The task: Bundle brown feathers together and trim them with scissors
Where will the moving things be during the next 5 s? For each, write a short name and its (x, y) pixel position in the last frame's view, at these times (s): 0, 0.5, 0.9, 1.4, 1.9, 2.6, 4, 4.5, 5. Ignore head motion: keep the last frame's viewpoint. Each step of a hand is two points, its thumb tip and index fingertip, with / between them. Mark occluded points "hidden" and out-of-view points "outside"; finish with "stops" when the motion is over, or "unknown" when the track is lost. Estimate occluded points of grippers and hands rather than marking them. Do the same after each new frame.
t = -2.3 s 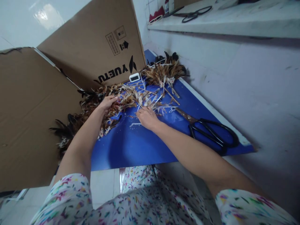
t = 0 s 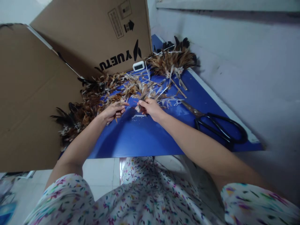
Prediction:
small bunch of brown feathers: (142, 106) (142, 108) (142, 109) (140, 109) (135, 110) (131, 109) (131, 107) (130, 108) (135, 110)
left hand: (127, 108)/(128, 106) (101, 105)/(104, 105) (76, 107)/(79, 105) (85, 106)/(90, 104) (141, 107)/(137, 108) (132, 102)/(130, 109) (130, 102)/(129, 107) (133, 103)/(132, 110) (138, 110)/(136, 109)
right hand: (139, 102)/(137, 105) (138, 105)/(138, 108) (137, 106)/(138, 110) (137, 107)/(138, 111) (134, 113)/(136, 113) (139, 108)/(138, 108) (141, 105)/(143, 106) (139, 107)/(138, 107) (139, 110)/(139, 113)

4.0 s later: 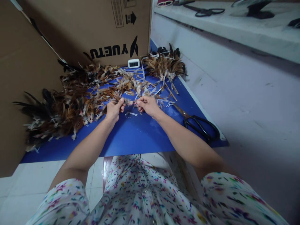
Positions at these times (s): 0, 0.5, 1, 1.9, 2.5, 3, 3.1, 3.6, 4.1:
small bunch of brown feathers: (127, 103) (125, 103) (130, 106) (129, 106) (131, 109) stops
white string: (152, 96) (152, 96) (152, 96) (152, 96) (139, 101) (138, 103) (138, 102) (138, 100) (141, 95)
left hand: (126, 97)/(123, 103) (129, 99)/(126, 106) (135, 106)/(131, 106) (132, 102)/(127, 108) (123, 101)/(122, 105) (130, 106)/(131, 105) (132, 109)/(134, 107) (135, 103)/(134, 105) (137, 92)/(136, 95)
right hand: (136, 102)/(138, 103) (135, 103)/(133, 103) (134, 106)/(134, 110) (134, 106)/(137, 112) (137, 105)/(137, 104) (140, 100)/(141, 102) (142, 99)/(142, 100) (147, 93)/(147, 94) (147, 92)/(146, 94)

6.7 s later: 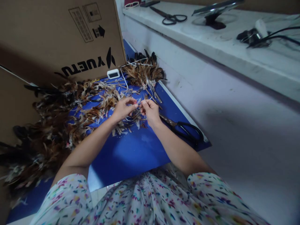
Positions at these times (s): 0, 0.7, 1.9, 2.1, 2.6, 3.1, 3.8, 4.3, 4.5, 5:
left hand: (138, 105)/(137, 103) (130, 105)/(128, 107) (140, 107)/(140, 106) (135, 106)/(136, 108) (132, 107)/(131, 106) (132, 109)/(131, 107) (131, 106)/(130, 107) (132, 107)/(131, 108) (133, 107)/(131, 109) (131, 105)/(129, 106)
right hand: (142, 100)/(142, 103) (142, 101)/(142, 105) (140, 102)/(140, 106) (142, 100)/(142, 105) (143, 100)/(143, 104) (144, 99)/(143, 104) (141, 100)/(138, 99) (136, 105)/(136, 108) stops

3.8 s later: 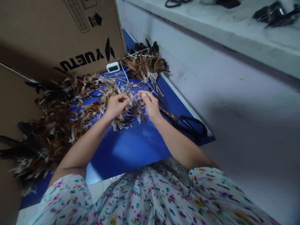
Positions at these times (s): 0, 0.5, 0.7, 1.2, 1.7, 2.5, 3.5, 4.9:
left hand: (131, 101)/(130, 101) (132, 101)/(132, 102) (133, 101)/(131, 103) (130, 99)/(128, 100) (132, 101)/(131, 102) (125, 94)/(123, 95) (130, 93)/(127, 94) (135, 106)/(131, 105)
right hand: (142, 93)/(139, 93) (137, 99)/(136, 102) (137, 98)/(137, 101) (137, 98)/(137, 101) (135, 101)/(134, 101) (140, 98)/(139, 100) (138, 96)/(137, 95) (132, 107)/(133, 105)

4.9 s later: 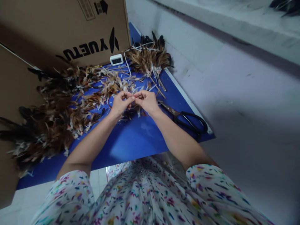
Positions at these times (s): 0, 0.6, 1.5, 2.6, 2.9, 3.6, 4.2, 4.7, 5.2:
white string: (134, 98) (131, 102) (131, 104) stops
left hand: (136, 98)/(131, 96) (132, 102)/(130, 103) (131, 104)/(131, 104) (131, 104)/(130, 104) (129, 102)/(127, 103) (126, 99)/(124, 100) (129, 99)/(128, 108) (129, 98)/(127, 104) (127, 97)/(124, 103)
right hand: (133, 99)/(133, 97) (129, 104)/(132, 102) (132, 105)/(132, 104) (132, 105)/(133, 104) (132, 104)/(131, 102) (130, 105)/(129, 101) (130, 102)/(131, 98) (131, 103)/(132, 99) (133, 103)/(133, 98)

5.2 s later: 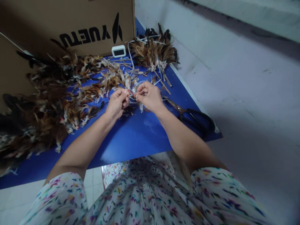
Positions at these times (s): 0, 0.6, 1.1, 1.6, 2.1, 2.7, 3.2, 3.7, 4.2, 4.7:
left hand: (130, 89)/(127, 96) (128, 88)/(126, 92) (129, 88)/(124, 94) (128, 90)/(125, 95) (128, 92)/(127, 95) (129, 90)/(125, 94) (136, 95)/(133, 95) (134, 93)/(131, 95) (134, 95)/(132, 96) (134, 97)/(133, 96)
right hand: (136, 96)/(136, 91) (134, 95)/(131, 96) (135, 97)/(133, 98) (131, 97)/(129, 93) (130, 94)/(132, 96) (135, 83)/(139, 90) (133, 86)/(136, 92) (133, 92)/(134, 92) stops

